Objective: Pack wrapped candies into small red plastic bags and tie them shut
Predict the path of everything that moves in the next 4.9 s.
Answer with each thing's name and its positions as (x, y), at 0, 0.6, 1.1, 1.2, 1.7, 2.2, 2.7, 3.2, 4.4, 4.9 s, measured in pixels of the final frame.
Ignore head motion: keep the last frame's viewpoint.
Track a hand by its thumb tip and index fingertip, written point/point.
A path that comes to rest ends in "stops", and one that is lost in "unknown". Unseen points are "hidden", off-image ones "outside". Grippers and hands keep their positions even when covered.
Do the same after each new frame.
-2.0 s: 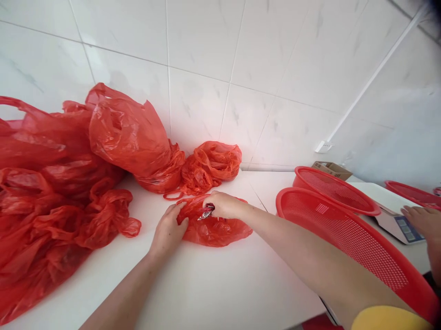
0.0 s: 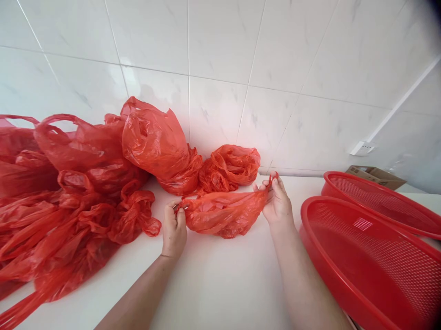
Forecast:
small red plastic bag: (224, 214) (227, 207) (238, 210) (238, 213) (244, 221) (236, 222) (234, 224) (234, 224) (231, 224) (230, 228)
left hand: (182, 209)/(181, 202) (187, 181)/(186, 181) (223, 169)/(217, 156) (227, 172)/(223, 160) (241, 182)/(238, 168) (221, 195)/(223, 200) (217, 195)/(216, 198) (221, 208)/(221, 208) (233, 252)/(223, 205) (229, 235)/(227, 211)
right hand: (273, 178)/(272, 175) (271, 164)/(264, 164) (269, 163)/(260, 161) (268, 163)/(253, 168) (233, 184)/(235, 199) (245, 180)/(222, 197) (228, 207)/(224, 191) (235, 198)/(224, 193) (233, 200)/(230, 201) (220, 215)/(220, 214)

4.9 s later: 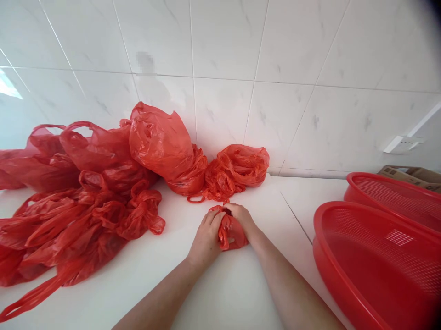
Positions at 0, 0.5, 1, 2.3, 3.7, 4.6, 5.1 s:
small red plastic bag: (232, 231) (220, 227) (130, 187) (132, 205) stops
small red plastic bag: hidden hidden hidden (216, 191) (206, 176) (241, 206) (249, 219)
left hand: (230, 238)/(229, 214) (212, 219)/(215, 221) (122, 190)/(115, 188) (200, 212)/(196, 187) (194, 206)/(202, 193) (200, 209)/(207, 204) (191, 205)/(199, 200)
right hand: (223, 216)/(223, 216) (222, 210)/(221, 210) (225, 207)/(223, 208) (215, 213)/(206, 206) (211, 193)/(219, 181) unknown

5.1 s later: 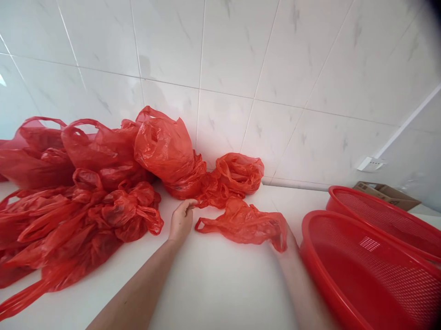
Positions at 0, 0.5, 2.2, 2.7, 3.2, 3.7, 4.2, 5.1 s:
small red plastic bag: (245, 225) (235, 235) (233, 226) (234, 247) (236, 260) (229, 249) (226, 241) (236, 235)
left hand: (190, 209)/(198, 204) (216, 219)/(219, 224) (241, 246)/(249, 245) (222, 252)/(226, 234) (225, 244)/(232, 244) (207, 224)/(218, 220) (202, 218)/(212, 208) (231, 249)/(225, 254)
right hand: (276, 214)/(272, 215) (259, 219)/(260, 225) unknown

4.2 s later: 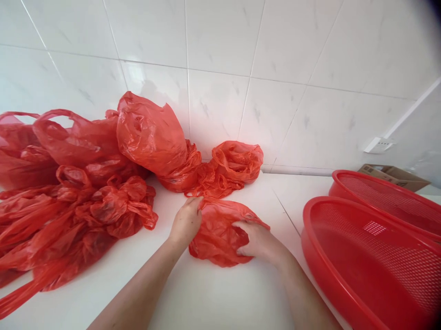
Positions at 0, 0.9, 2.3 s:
small red plastic bag: (223, 233) (234, 226) (231, 227)
left hand: (197, 211)/(208, 200) (228, 241)/(223, 246) (198, 215)/(206, 198)
right hand: (240, 253)/(231, 226) (232, 234)/(232, 217) (217, 240)/(208, 224)

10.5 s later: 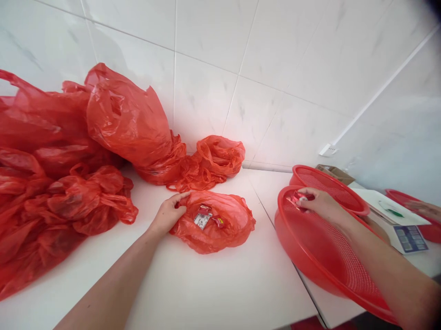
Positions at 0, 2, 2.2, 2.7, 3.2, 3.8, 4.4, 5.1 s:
small red plastic bag: (212, 223) (213, 221) (214, 222) (211, 222) (213, 222) (220, 199) (212, 202) (204, 202)
red and white wrapped candy: (298, 200) (208, 224) (208, 224) (208, 224) (208, 224) hidden hidden hidden
orange wrapped candy: hidden (301, 212) (264, 208) (218, 228) (218, 228) hidden hidden hidden
left hand: (187, 207)/(190, 193) (184, 209)/(191, 193) (184, 209)/(191, 193) (183, 209)/(190, 193) (185, 216)/(183, 191) (178, 139)/(171, 122) (178, 195)/(166, 166) (179, 189)/(183, 187)
right hand: (297, 202)/(295, 196) (292, 212)/(300, 216) (262, 212)/(261, 211) (236, 209)/(241, 193) (245, 206)/(249, 213) (284, 160)/(277, 166) (257, 200)/(249, 176) (233, 192)/(226, 186)

